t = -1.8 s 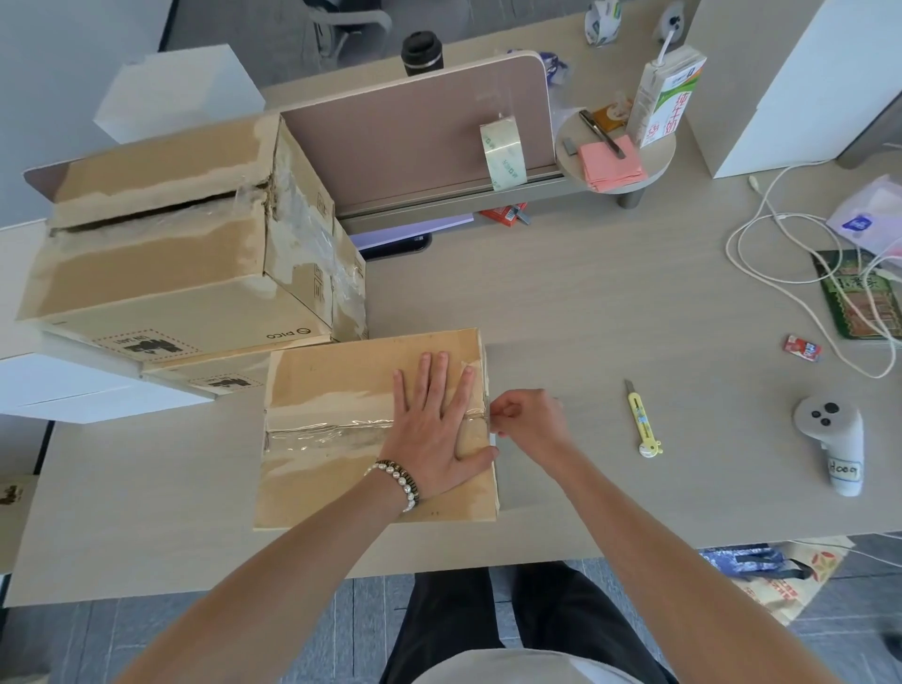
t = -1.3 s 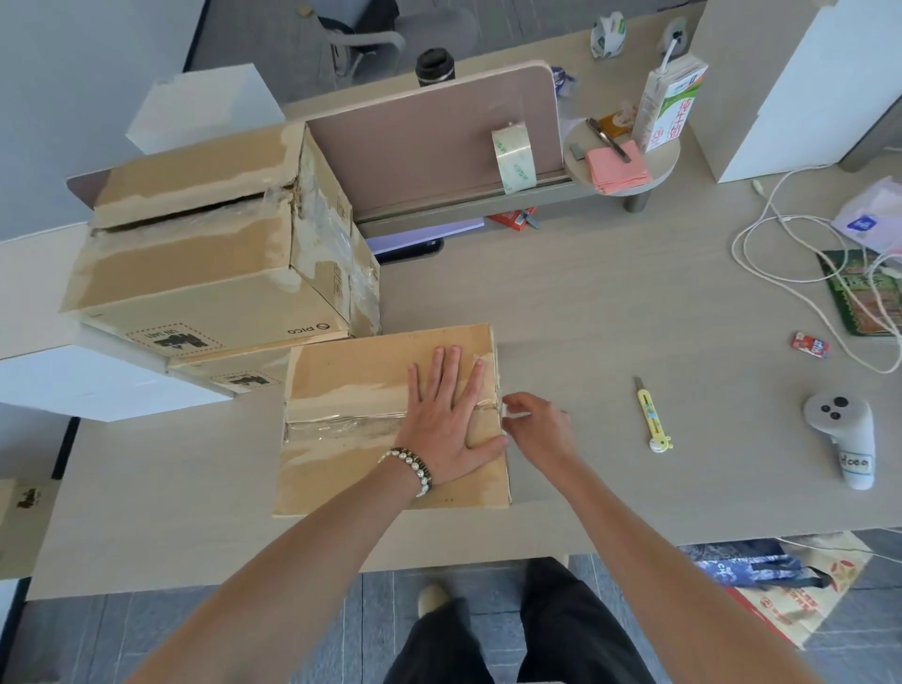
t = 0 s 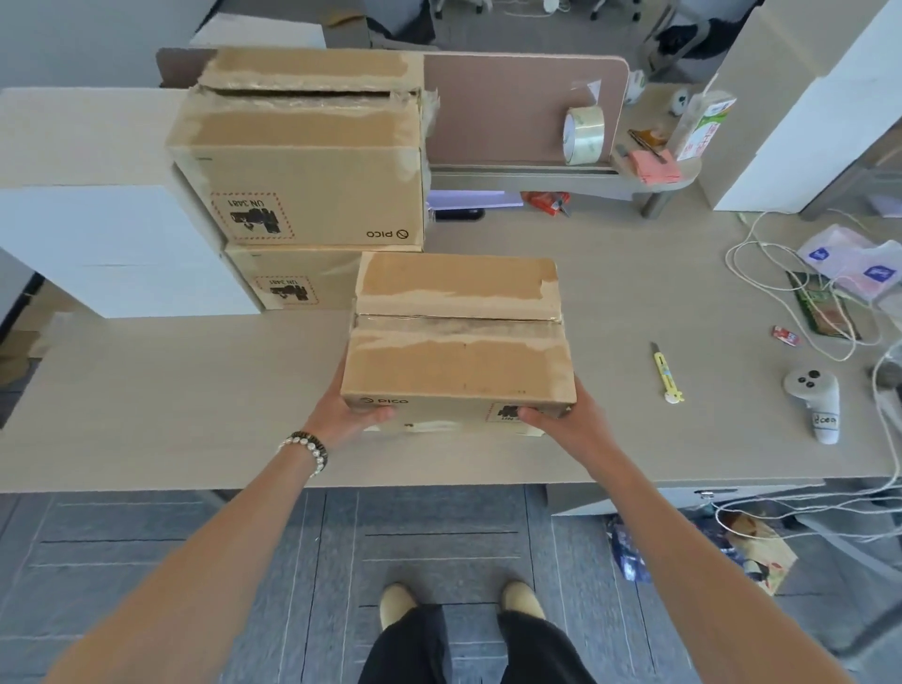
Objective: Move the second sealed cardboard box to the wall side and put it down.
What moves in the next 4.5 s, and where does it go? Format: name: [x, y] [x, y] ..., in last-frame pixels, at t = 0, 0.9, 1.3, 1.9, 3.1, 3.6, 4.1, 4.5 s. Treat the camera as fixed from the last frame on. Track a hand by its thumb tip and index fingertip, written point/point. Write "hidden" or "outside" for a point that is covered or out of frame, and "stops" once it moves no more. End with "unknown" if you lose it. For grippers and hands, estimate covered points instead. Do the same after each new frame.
taped brown cardboard box: [458, 341] [392, 428] [278, 443] outside outside outside outside outside
left hand: [396, 418]/[363, 355] [384, 554]/[319, 518] [279, 575]/[213, 547] outside outside outside outside outside
right hand: [520, 412]/[547, 363] [485, 473]/[480, 414] [382, 471]/[371, 416] [121, 477]/[104, 435] outside outside outside outside

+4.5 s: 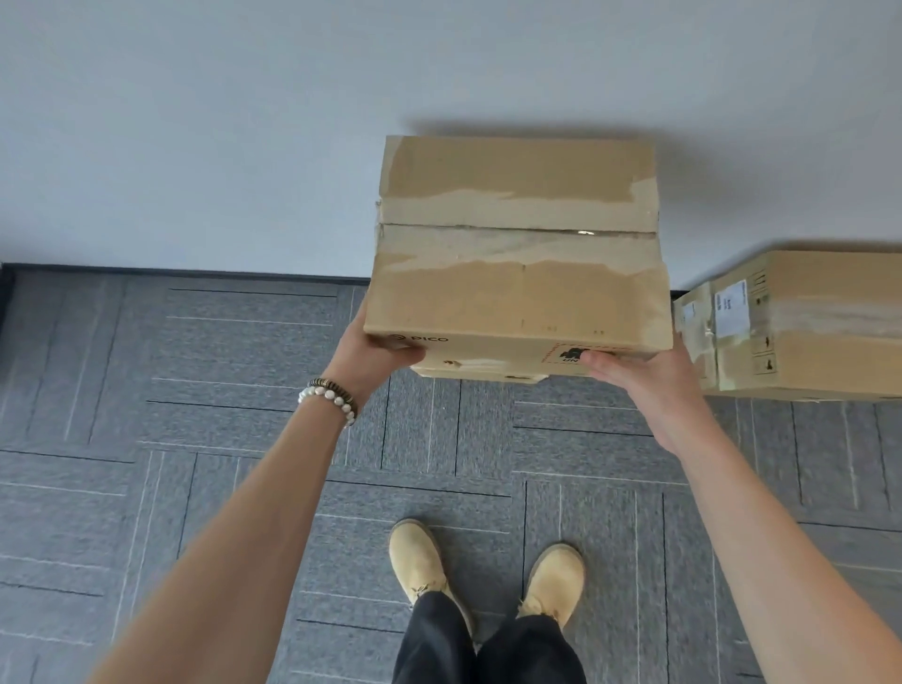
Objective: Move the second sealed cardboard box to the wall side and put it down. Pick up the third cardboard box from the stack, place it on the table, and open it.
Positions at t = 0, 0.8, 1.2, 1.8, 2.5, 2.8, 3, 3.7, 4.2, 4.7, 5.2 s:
taped brown cardboard box: [519, 257] [485, 295] [481, 307] [481, 304] [483, 296] [483, 296] [483, 296] hidden hidden hidden hidden
left hand: [420, 360]/[403, 306] [420, 365]/[406, 325] [424, 370]/[409, 334] [429, 381]/[423, 358] [419, 399]/[398, 372] [469, 391]/[455, 357] [632, 382]/[602, 307] unknown
right hand: [578, 362]/[599, 319] [527, 364]/[544, 336] [518, 367]/[534, 340] [519, 369]/[526, 365] [540, 392]/[565, 362] [637, 392]/[649, 356] [899, 408]/[868, 347] unknown

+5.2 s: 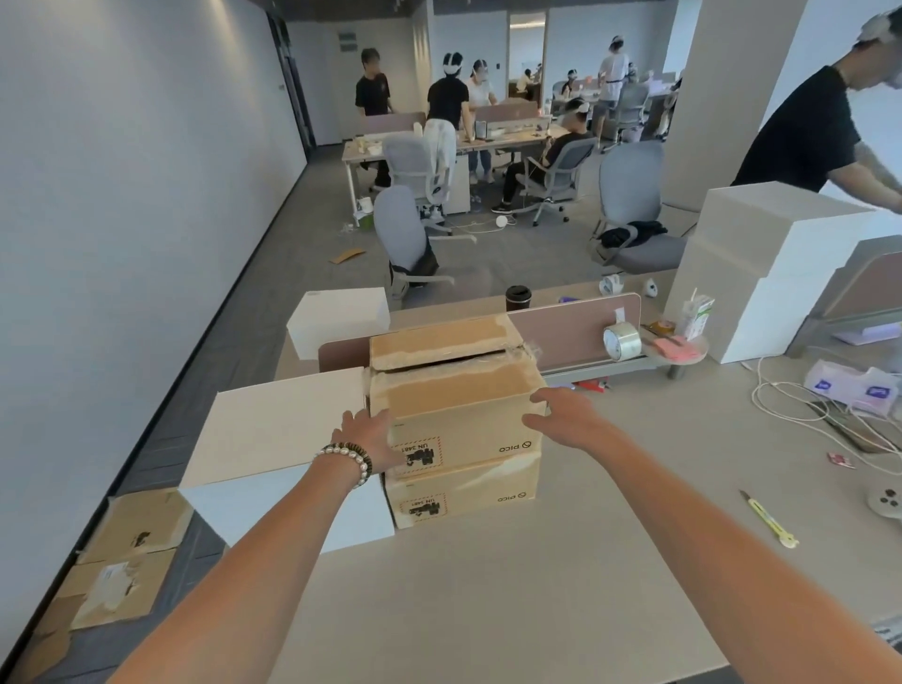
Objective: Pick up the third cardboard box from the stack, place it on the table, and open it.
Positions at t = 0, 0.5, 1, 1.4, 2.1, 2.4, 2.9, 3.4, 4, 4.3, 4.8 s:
brown cardboard box with loose flaps: [454, 392] [456, 397] [459, 405] [467, 408] [551, 468] [576, 501] [575, 553] [561, 562] [562, 559] [564, 562] [572, 574]
left hand: [404, 457]/[390, 420] [409, 433]/[367, 396] [416, 436]/[374, 405] [441, 449]/[411, 402] [556, 549]/[504, 509] [592, 601]/[530, 549] [590, 656]/[530, 602] [554, 658]/[505, 605] [564, 640]/[502, 584] [548, 619]/[512, 595] [495, 616]/[519, 626]
right hand: [524, 419]/[532, 399] [516, 406]/[529, 374] [511, 411]/[526, 369] [537, 418]/[542, 375] [674, 503]/[665, 438] [715, 553]/[703, 476] [710, 605]/[699, 525] [669, 623]/[678, 544] [683, 606]/[680, 551] [691, 600]/[685, 552] [743, 549]/[706, 571]

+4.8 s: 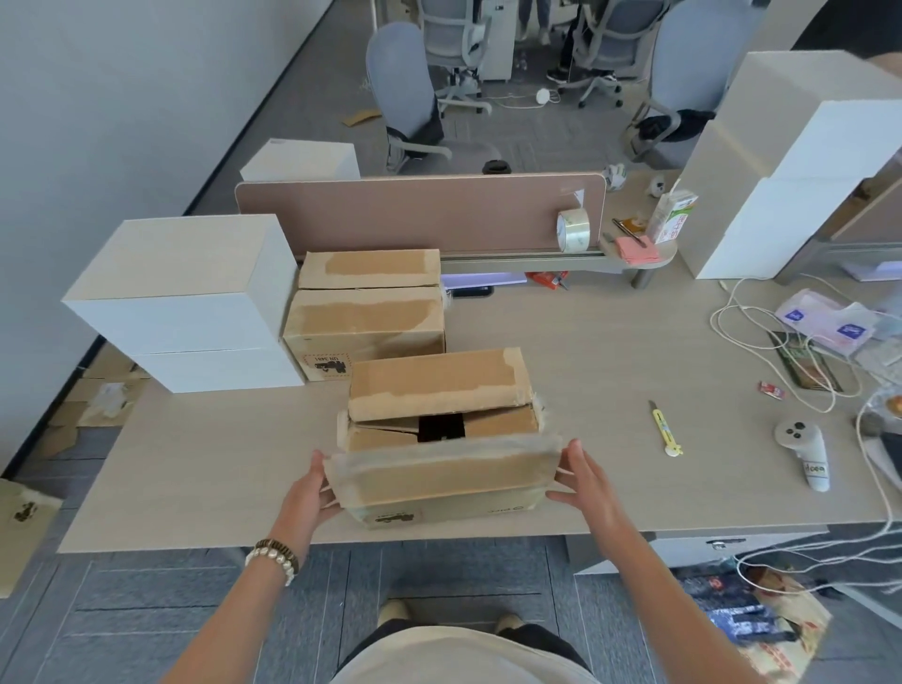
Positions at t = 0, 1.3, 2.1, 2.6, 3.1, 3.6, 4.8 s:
brown cardboard box with loose flaps: [443, 440] [453, 471] [447, 473] [445, 447] [447, 493] [440, 480] [419, 429]
left hand: [321, 451]/[351, 465] [376, 551]/[366, 503] [387, 452]/[367, 407] [401, 383]/[378, 346] [387, 426]/[361, 400] [378, 404]/[361, 403] [372, 377]/[360, 361]
right hand: [572, 436]/[543, 452] [529, 532]/[535, 475] [511, 432]/[525, 401] [502, 373]/[522, 343] [499, 411]/[515, 385] [499, 398]/[504, 388] [473, 366]/[480, 352]

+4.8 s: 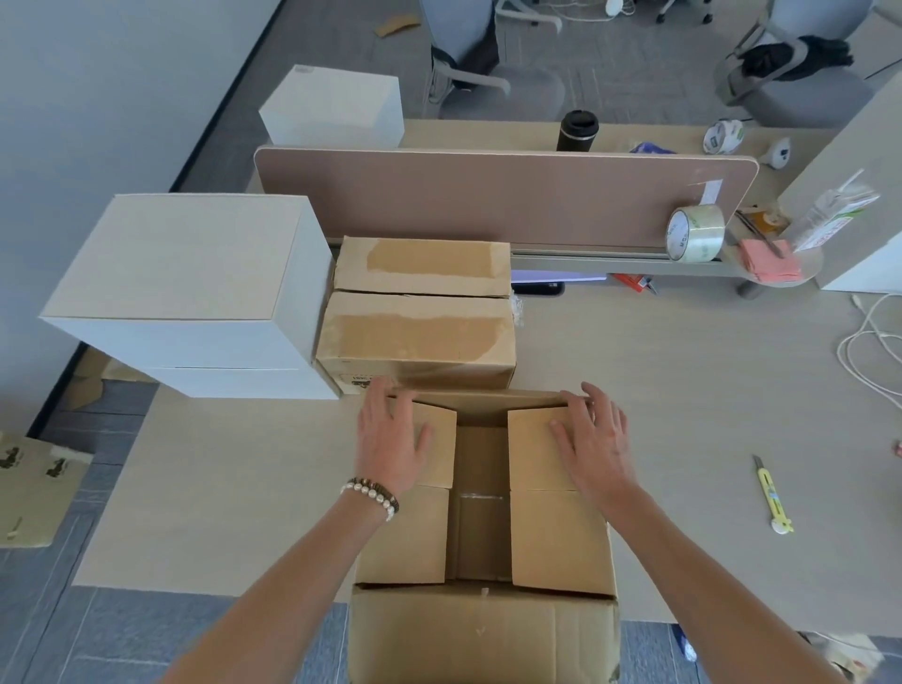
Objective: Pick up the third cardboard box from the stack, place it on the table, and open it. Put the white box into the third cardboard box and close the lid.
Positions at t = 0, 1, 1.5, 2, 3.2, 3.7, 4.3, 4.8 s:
brown cardboard box with loose flaps: [485, 501] [485, 512] [478, 531] [480, 541] [483, 527] [483, 527] [492, 509] [492, 509]
left hand: [428, 425]/[413, 402] [463, 518]/[458, 492] [431, 508]/[425, 471] [310, 505]/[322, 471] [373, 502]/[360, 444] [394, 497]/[354, 446] [347, 538]/[297, 483] [263, 509]/[201, 457]
right hand: [556, 422]/[564, 400] [501, 508]/[497, 467] [538, 516]/[527, 467] [645, 525]/[635, 472] [589, 511]/[611, 458] [580, 505]/[613, 455] [530, 520]/[550, 467] [402, 507]/[435, 439]

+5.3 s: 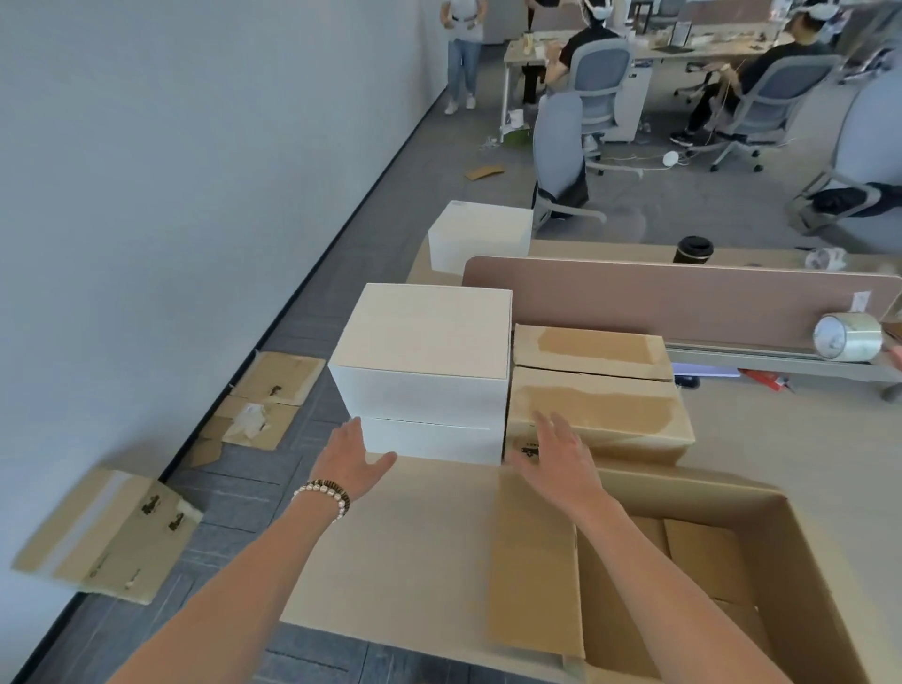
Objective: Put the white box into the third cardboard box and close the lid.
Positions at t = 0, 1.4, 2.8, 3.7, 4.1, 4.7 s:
white box: [424, 350] [425, 348] [553, 479] [735, 559] [756, 574] [773, 590]
left hand: [394, 451]/[357, 421] [368, 405]/[365, 371] [491, 591]/[457, 517] [677, 672]/[611, 568] [671, 669]/[639, 594] [682, 680]/[651, 605]
right hand: [510, 447]/[538, 409] [457, 404]/[498, 364] [640, 561]/[662, 474] [832, 668]/[833, 601] outside/[845, 621] outside/[871, 616]

